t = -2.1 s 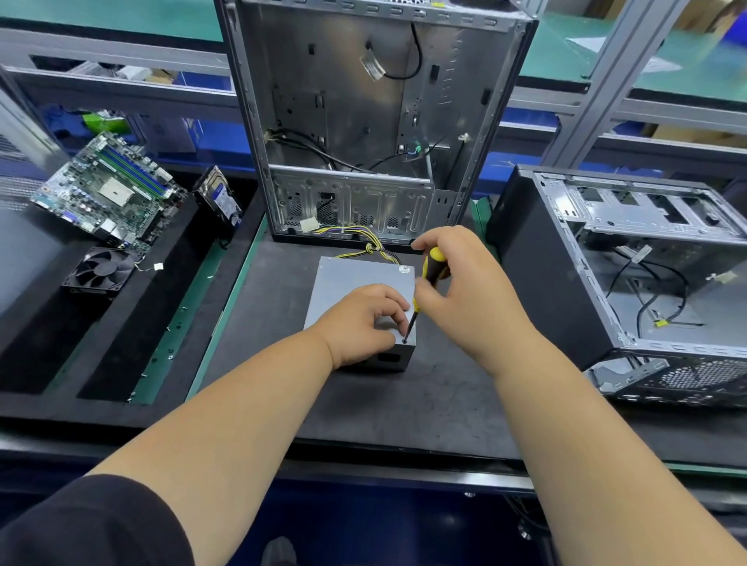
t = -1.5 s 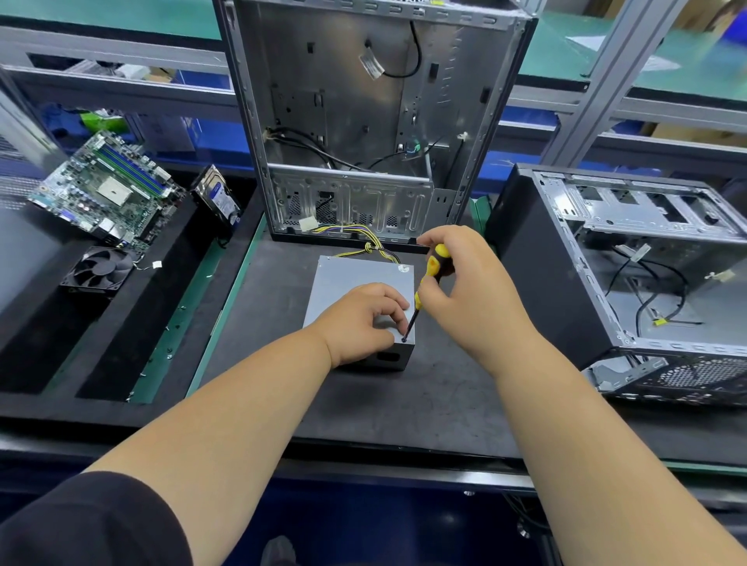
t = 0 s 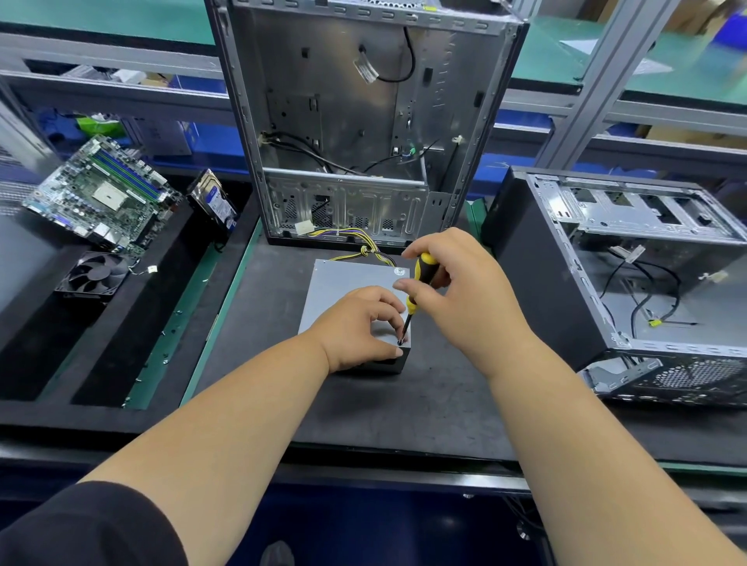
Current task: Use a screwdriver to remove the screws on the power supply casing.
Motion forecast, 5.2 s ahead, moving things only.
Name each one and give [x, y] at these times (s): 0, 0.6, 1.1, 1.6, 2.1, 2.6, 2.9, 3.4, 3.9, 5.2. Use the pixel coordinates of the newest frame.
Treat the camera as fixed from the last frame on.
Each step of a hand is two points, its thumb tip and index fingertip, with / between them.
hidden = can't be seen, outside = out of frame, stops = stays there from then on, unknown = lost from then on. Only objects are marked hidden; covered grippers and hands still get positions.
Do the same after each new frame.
yellow and black screwdriver: [417, 292] [423, 295] [431, 299] [428, 300] [414, 297] [414, 269] [315, 246] [142, 214] [195, 205] [422, 260]
left hand: [400, 354]/[404, 340] [402, 348]/[409, 338] [399, 347]/[403, 336] [400, 348]/[404, 339] [403, 349]/[406, 342] [389, 317]/[386, 315] [294, 275]/[300, 272] [154, 282]/[153, 290] [205, 253]/[210, 254] [339, 278]/[332, 302]
right hand: [399, 279]/[405, 256] [408, 277]/[406, 251] [405, 283]/[412, 263] [405, 280]/[409, 258] [410, 276]/[410, 259] [434, 256]/[445, 252] [374, 257]/[387, 266] [234, 240]/[232, 243] [267, 243]/[266, 230] [418, 277]/[415, 304]

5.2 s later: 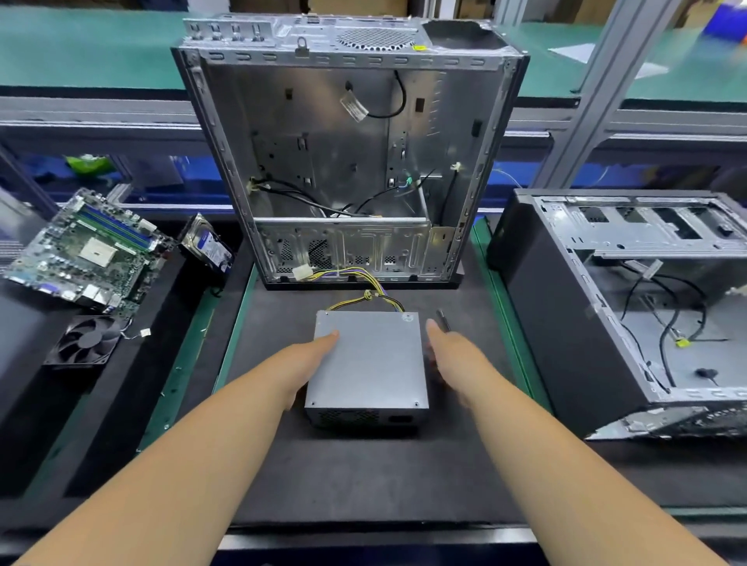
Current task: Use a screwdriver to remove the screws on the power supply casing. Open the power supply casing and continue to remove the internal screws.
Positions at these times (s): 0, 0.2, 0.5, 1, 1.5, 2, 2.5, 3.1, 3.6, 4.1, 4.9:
yellow and black screwdriver: [444, 321] [444, 321] [444, 321] [444, 321] [444, 321] [444, 321] [444, 321] [444, 321] [444, 321] [416, 343] [428, 288]
power supply unit body: [368, 415] [368, 415] [368, 415] [368, 415] [368, 415] [368, 415] [368, 415] [368, 415] [368, 415] [368, 415] [379, 366]
grey metal power supply cover: [369, 358] [370, 358] [369, 358] [371, 356] [373, 342] [332, 300] [276, 297] [274, 312] [273, 321] stops
left hand: [342, 332]/[337, 354] [342, 330]/[350, 349] [347, 336]/[351, 354] [349, 344]/[346, 359] [349, 328]/[342, 342] [295, 294]/[306, 303] [227, 304]/[227, 305] [216, 280]/[232, 299] [211, 283]/[227, 281] [288, 332]/[295, 317] [373, 400]/[370, 379]
right hand: [426, 321]/[425, 348] [397, 328]/[394, 354] [391, 335]/[385, 354] [387, 335]/[385, 350] [390, 324]/[388, 335] [367, 275]/[379, 291] [237, 307]/[281, 244] [274, 364]/[250, 322] [247, 369]/[258, 334] [442, 321]/[441, 319] [417, 296]/[421, 308]

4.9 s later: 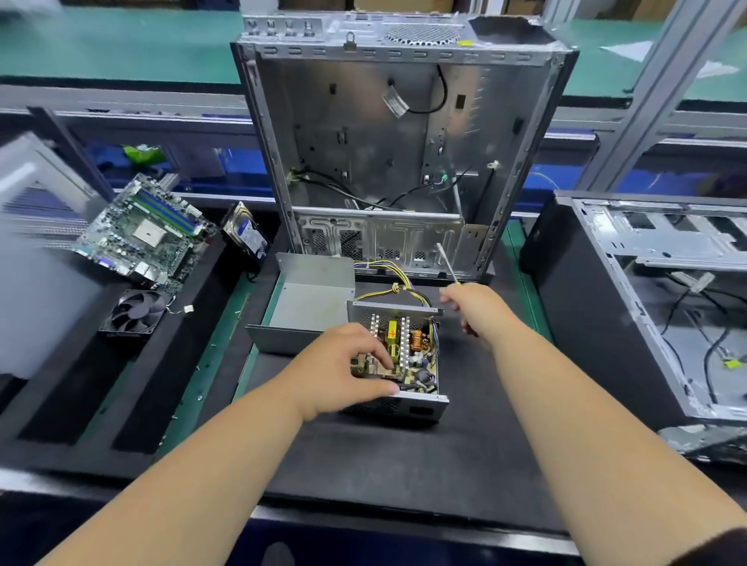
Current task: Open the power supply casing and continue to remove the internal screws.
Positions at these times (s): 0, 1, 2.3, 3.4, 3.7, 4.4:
yellow and black screwdriver: [455, 281] [461, 303] [494, 342] [505, 277] [498, 277] [486, 270]
power supply unit body: [399, 359] [404, 361] [407, 370] [416, 337] stops
left hand: [394, 387]/[392, 367] [400, 403]/[382, 382] [400, 390]/[386, 371] [408, 303]/[444, 302] [444, 325]/[454, 310] [447, 325]/[457, 305]
right hand: [442, 291]/[445, 303] [435, 307]/[446, 308] [494, 362]/[491, 352] [508, 253]/[515, 260] [497, 254]/[505, 253] [469, 241]/[476, 231]

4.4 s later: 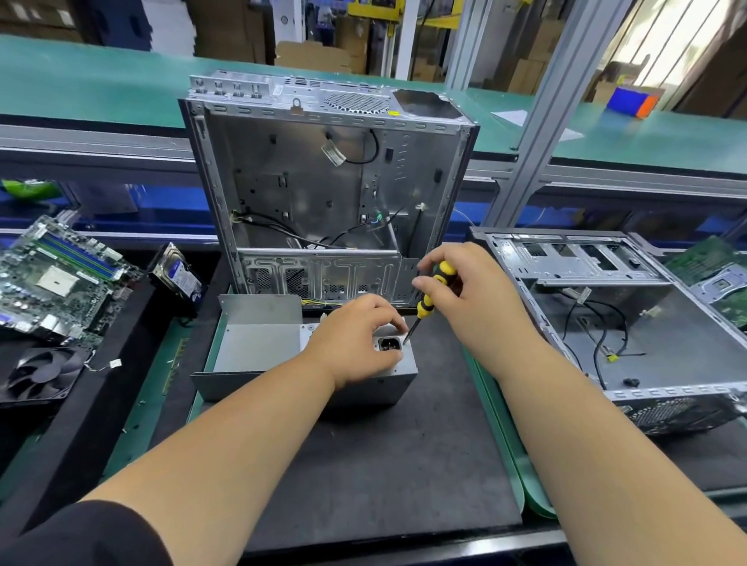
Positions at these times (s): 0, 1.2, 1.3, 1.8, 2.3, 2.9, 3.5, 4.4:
yellow and black screwdriver: [430, 300] [400, 278] [399, 274] [401, 279] [426, 288] [422, 285] [416, 285] [425, 279]
power supply unit body: [369, 366] [350, 366] [348, 364] [355, 366] [368, 368] [367, 368] [363, 370] [356, 363]
left hand: [399, 351]/[407, 333] [387, 334]/[389, 324] [385, 332]/[386, 322] [396, 343]/[389, 328] [408, 354]/[401, 331] [403, 346]/[402, 329] [402, 351]/[396, 324] [396, 331]/[388, 336]
right hand: [415, 277]/[420, 268] [400, 253]/[405, 234] [408, 252]/[402, 228] [386, 253]/[398, 238] [409, 265]/[430, 251] [409, 263]/[421, 242] [410, 263]/[415, 238] [424, 256]/[433, 243]

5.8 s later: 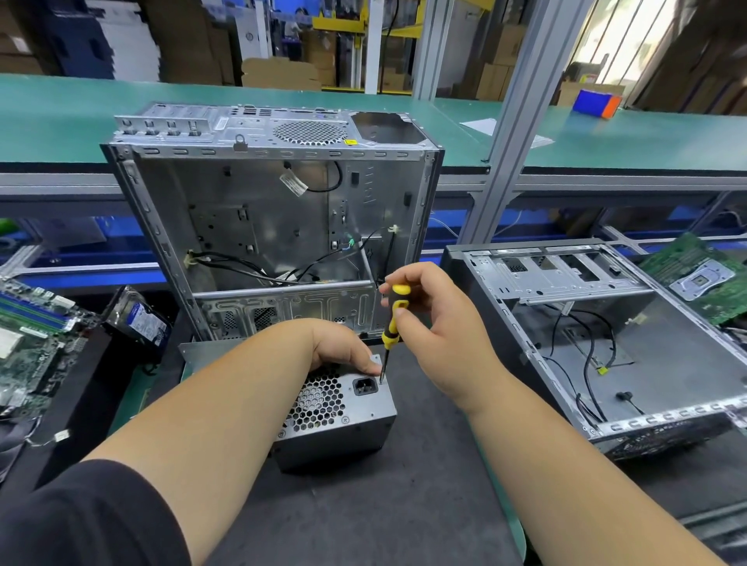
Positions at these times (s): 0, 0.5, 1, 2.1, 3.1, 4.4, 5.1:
yellow and black screwdriver: [392, 329] [396, 327] [399, 327] [398, 327] [404, 337] [438, 323] [422, 330]
power supply unit body: [335, 414] [336, 415] [336, 415] [334, 414] [347, 424] [330, 413] [337, 415]
left hand: [372, 377]/[373, 386] [374, 376]/[373, 385] [375, 375]/[374, 387] [381, 372]/[383, 360] [385, 397]/[393, 379] [375, 373]/[375, 359] [389, 394]/[384, 376]
right hand: [395, 310]/[386, 282] [401, 311]/[387, 280] [404, 314]/[390, 268] [402, 321]/[392, 277] [392, 335]/[389, 291] [442, 320]/[450, 276] [425, 329]/[429, 285]

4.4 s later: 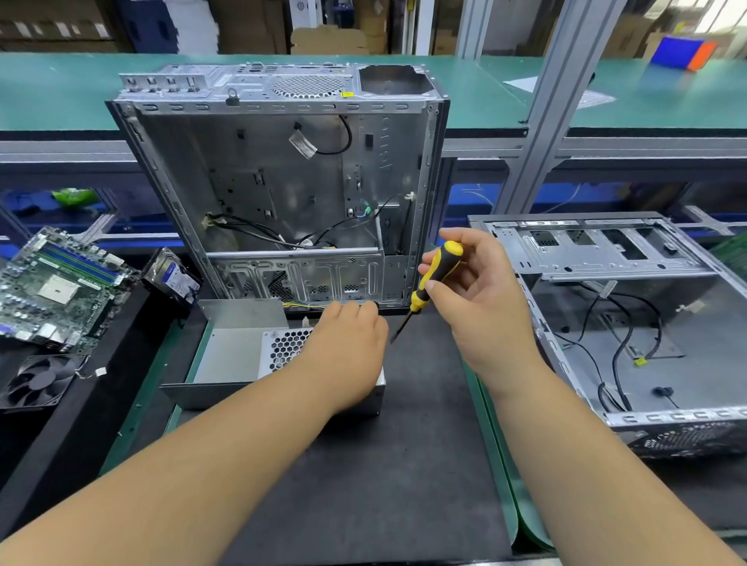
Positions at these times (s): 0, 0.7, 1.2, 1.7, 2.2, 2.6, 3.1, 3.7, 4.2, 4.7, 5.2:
yellow and black screwdriver: [426, 288] [407, 295] [391, 300] [378, 302] [379, 299] [381, 301] [388, 292] [364, 284] [318, 282] [271, 281] [255, 279]
power supply unit body: [323, 373] [327, 375] [329, 375] [330, 374] [331, 373] [332, 373] [332, 373] [342, 371] stops
left hand: [370, 339]/[373, 326] [381, 360]/[377, 343] [382, 358]/[377, 344] [379, 355]/[373, 346] [376, 354]/[372, 346] [378, 351]/[376, 343] [382, 335]/[372, 334] [260, 316]/[262, 313] [161, 337]/[158, 346] [114, 420]/[115, 424] [136, 369]/[139, 367]
right hand: [432, 286]/[440, 238] [412, 294]/[416, 247] [398, 303]/[388, 257] [374, 293]/[374, 252] [374, 287]/[371, 254] [370, 289]/[371, 262] [396, 288]/[379, 243] [372, 277]/[374, 236] [331, 273]/[326, 233] [284, 271]/[272, 233] [267, 270]/[258, 230]

